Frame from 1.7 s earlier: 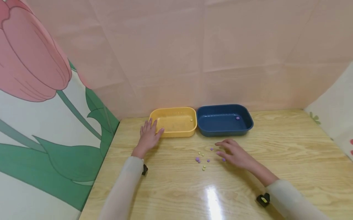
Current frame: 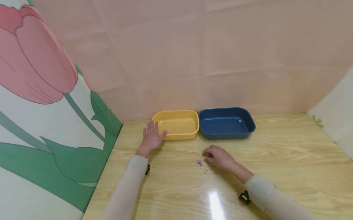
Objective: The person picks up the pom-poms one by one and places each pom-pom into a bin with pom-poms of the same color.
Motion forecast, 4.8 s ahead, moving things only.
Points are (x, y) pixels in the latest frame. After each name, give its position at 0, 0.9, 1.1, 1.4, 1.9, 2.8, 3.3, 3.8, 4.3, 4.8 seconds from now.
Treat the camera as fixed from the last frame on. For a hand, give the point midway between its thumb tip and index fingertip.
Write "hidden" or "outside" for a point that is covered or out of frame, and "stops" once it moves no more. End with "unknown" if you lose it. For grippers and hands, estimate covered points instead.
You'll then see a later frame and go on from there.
small yellow pom-pom: (201, 155) (201, 152) (201, 150) (198, 146) (193, 137) (187, 127) (186, 126) (185, 132) stops
right hand: (211, 158) (209, 152) (208, 150) (204, 146) (199, 138) (194, 126) (193, 124) (194, 118) (195, 126) (201, 138)

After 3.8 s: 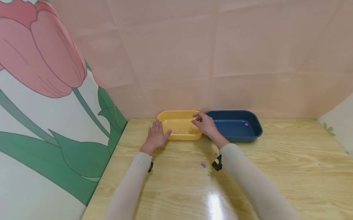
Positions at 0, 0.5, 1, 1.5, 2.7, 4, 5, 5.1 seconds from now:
small yellow pom-pom: (205, 158) (205, 158) (205, 158) (205, 158) (205, 158) (205, 151) (200, 132) (200, 130)
right hand: (199, 119) (200, 127) (206, 140) (212, 148) (211, 159) (213, 151) (207, 132) (206, 131)

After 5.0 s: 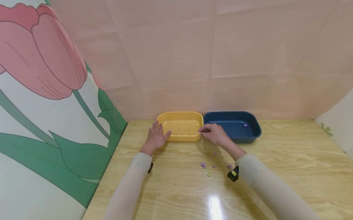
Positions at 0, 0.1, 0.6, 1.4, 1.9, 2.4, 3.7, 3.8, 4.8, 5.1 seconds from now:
small yellow pom-pom: (200, 133) (199, 131) (195, 127) (196, 125) (197, 124) (196, 131) stops
right hand: (206, 133) (205, 132) (202, 128) (203, 125) (204, 123) (205, 124) (209, 139) (210, 140) (218, 159) (219, 164)

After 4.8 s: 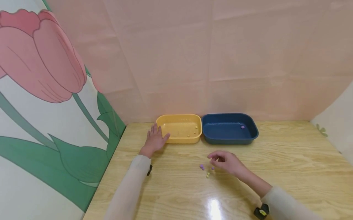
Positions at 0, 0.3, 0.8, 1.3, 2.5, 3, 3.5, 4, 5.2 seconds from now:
small yellow pom-pom: (208, 174) (208, 174) (208, 174) (208, 174) (212, 174) (211, 171) (210, 165) (207, 160) (199, 146)
right hand: (216, 160) (217, 165) (217, 172) (215, 175) (219, 175) (218, 171) (217, 166) (215, 161) (206, 147)

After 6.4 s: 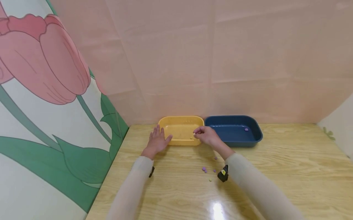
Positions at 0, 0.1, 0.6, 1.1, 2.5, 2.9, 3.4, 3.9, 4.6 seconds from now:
right hand: (201, 134) (200, 133) (200, 129) (198, 128) (204, 137) (207, 145) (214, 159) (214, 171) (216, 181)

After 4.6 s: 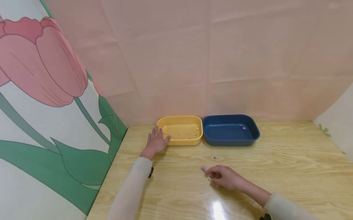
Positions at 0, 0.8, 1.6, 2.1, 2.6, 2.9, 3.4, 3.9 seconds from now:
small yellow pom-pom: (210, 179) (210, 181) (202, 165) (199, 151) (194, 141) (189, 137) (185, 132) (184, 130)
right hand: (215, 180) (216, 183) (209, 166) (206, 152) (200, 142) (196, 138) (191, 132) (190, 130)

